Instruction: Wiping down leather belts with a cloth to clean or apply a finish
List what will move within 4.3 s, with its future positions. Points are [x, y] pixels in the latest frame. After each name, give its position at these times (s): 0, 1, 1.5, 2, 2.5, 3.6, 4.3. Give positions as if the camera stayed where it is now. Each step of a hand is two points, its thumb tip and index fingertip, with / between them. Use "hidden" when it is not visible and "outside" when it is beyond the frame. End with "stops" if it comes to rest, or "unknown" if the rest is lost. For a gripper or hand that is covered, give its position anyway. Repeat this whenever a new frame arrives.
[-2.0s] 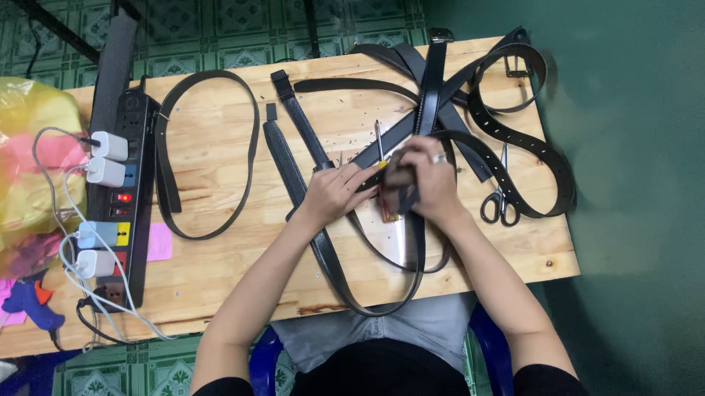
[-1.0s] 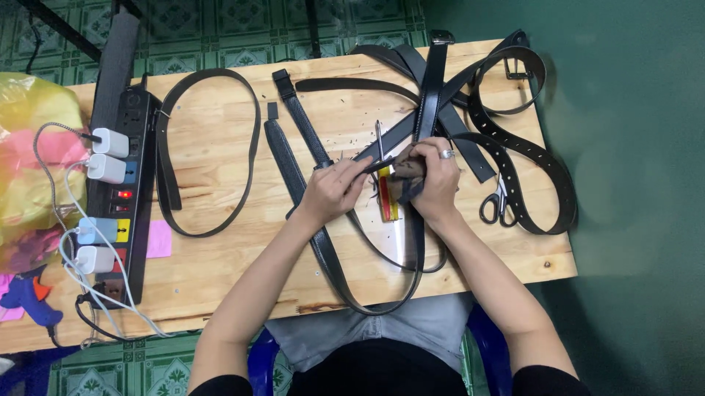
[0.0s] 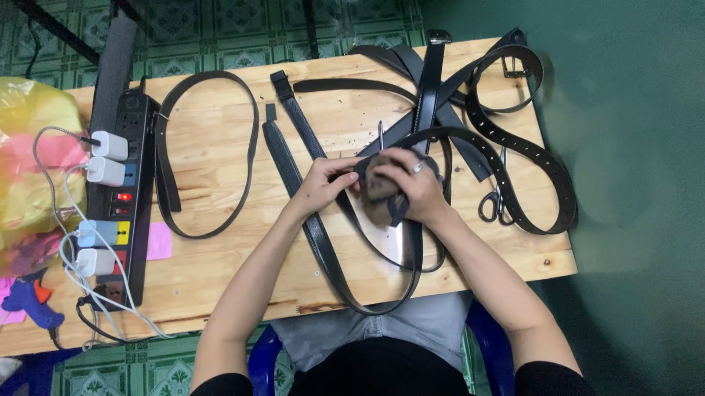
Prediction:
left hand: [356, 175]/[369, 161] [364, 182]/[375, 168] [363, 181]/[370, 166] [365, 192]/[367, 175] [353, 170]/[356, 168] [358, 178]/[371, 158] [357, 172]/[371, 155]
right hand: [375, 184]/[374, 168] [386, 174]/[385, 159] [378, 183]/[374, 169] [380, 198]/[368, 186] [376, 176]/[381, 143] [383, 176]/[375, 169] [377, 188]/[370, 184]

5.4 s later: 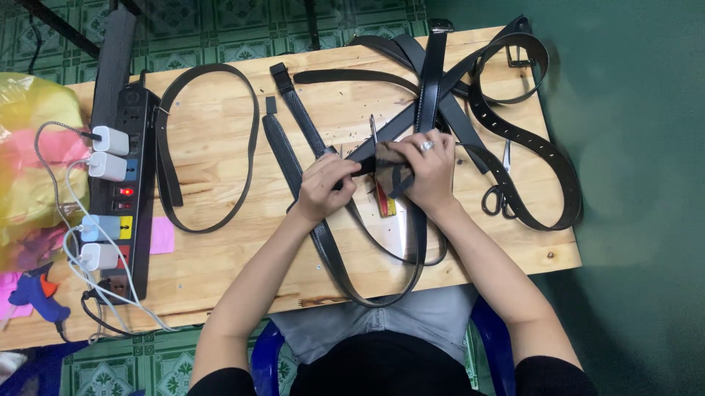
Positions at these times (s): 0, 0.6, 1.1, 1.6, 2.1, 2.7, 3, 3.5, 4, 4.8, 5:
brown patterned cloth: [393, 169] [398, 165] [392, 173] [391, 170] [405, 159] [393, 167] [414, 150] [399, 172] [408, 159] [409, 161] [409, 166]
black perforated leather belt with pin buckle: [560, 224] [561, 224] [560, 217] [560, 212] [551, 202] [528, 182] [511, 168] [478, 153] [452, 152] [416, 152] [404, 154]
left hand: [351, 170]/[361, 168] [331, 156]/[350, 150] [370, 170]/[378, 152] [368, 170]/[373, 147] [359, 152]/[357, 139] [368, 165]/[371, 147] [354, 149]/[351, 138] [359, 153]/[365, 140] [335, 146]/[348, 139] [351, 152]/[360, 143] [355, 152]/[363, 144]
right hand: [390, 153]/[391, 147] [394, 155]/[405, 145] [393, 159]/[395, 150] [389, 159]/[398, 149] [409, 143]/[412, 139] [388, 159]/[397, 148] [413, 141]/[425, 136] [385, 171]/[401, 157] [399, 149]/[416, 143] [397, 154]/[417, 143] [393, 167]/[413, 150]

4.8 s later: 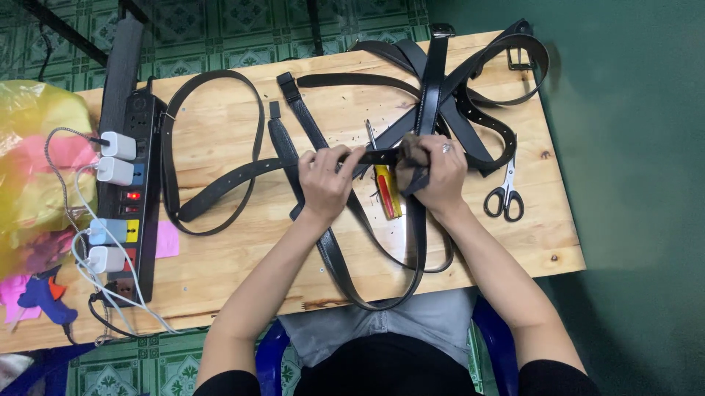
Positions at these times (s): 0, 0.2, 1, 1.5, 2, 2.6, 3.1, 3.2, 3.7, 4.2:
brown patterned cloth: [412, 165] [411, 171] [401, 185] [411, 171] [400, 183] [413, 178] [427, 154] [427, 155] [401, 192] [431, 158]
black perforated leather belt with pin buckle: [419, 156] [407, 159] [363, 169] [348, 163] [333, 166] [331, 160] [322, 165] [322, 164] [298, 161] [292, 152]
left hand: [354, 157]/[362, 148] [358, 157]/[366, 149] [374, 168]/[379, 158] [361, 162]/[366, 151] [372, 171]/[378, 157] [372, 167]/[375, 154] [364, 167]/[370, 156] [365, 165]/[370, 154] [380, 187]/[388, 173] [362, 172]/[376, 165]
right hand: [400, 159]/[420, 148] [396, 172]/[415, 154] [395, 172]/[401, 165] [404, 162]/[414, 151] [391, 171]/[400, 163] [388, 172]/[402, 156] [421, 144]/[430, 141] [424, 143]/[429, 139] [400, 188]/[400, 184] [426, 141]/[438, 140]

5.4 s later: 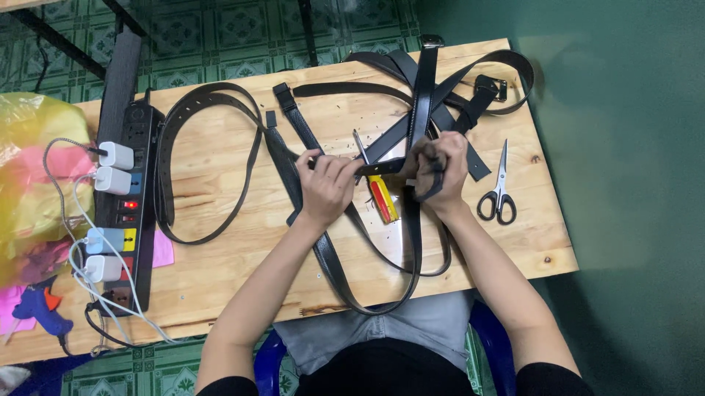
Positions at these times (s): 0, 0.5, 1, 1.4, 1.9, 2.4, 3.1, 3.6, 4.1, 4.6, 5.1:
brown patterned cloth: [424, 169] [404, 183] [420, 172] [405, 190] [426, 173] [429, 172] [404, 190] [418, 180] [403, 192] [414, 177] [423, 170]
black perforated leather belt with pin buckle: [272, 134] [267, 131] [267, 127] [260, 121] [262, 113] [264, 104] [271, 86] [279, 65] [287, 52] [290, 55] [294, 56]
left hand: [349, 163]/[363, 158] [367, 185]/[379, 170] [364, 180]/[374, 165] [376, 186]/[375, 176] [366, 192]/[363, 191] [379, 191]/[361, 158] [382, 190]/[381, 172] [351, 197]/[356, 188] [381, 191]/[380, 172] [377, 204]/[370, 196] [368, 201]/[362, 190]
right hand: [420, 150]/[432, 154] [399, 178]/[407, 162] [415, 155]/[426, 152] [402, 179]/[409, 173] [423, 157]/[430, 151] [426, 156]/[438, 157] [407, 181]/[407, 173] [417, 168]/[420, 157] [401, 173]/[404, 170] [409, 162]/[415, 154] [420, 151]/[426, 150]

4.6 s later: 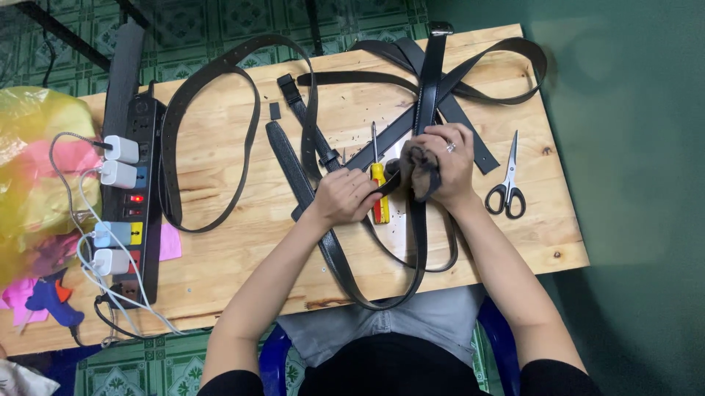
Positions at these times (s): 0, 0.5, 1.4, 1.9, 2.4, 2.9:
brown patterned cloth: [420, 171] [429, 163] [421, 175] [416, 185] [412, 183] [410, 184]
left hand: [382, 198]/[374, 190] [372, 195]/[366, 184] [381, 183]/[390, 162] [382, 179]/[390, 158] [379, 180]/[389, 157] [379, 183]/[383, 161]
right hand: [414, 154]/[421, 146] [426, 143]/[433, 142] [407, 171]/[417, 156] [403, 170]/[407, 162] [402, 171]/[406, 159] [394, 175]/[396, 162]

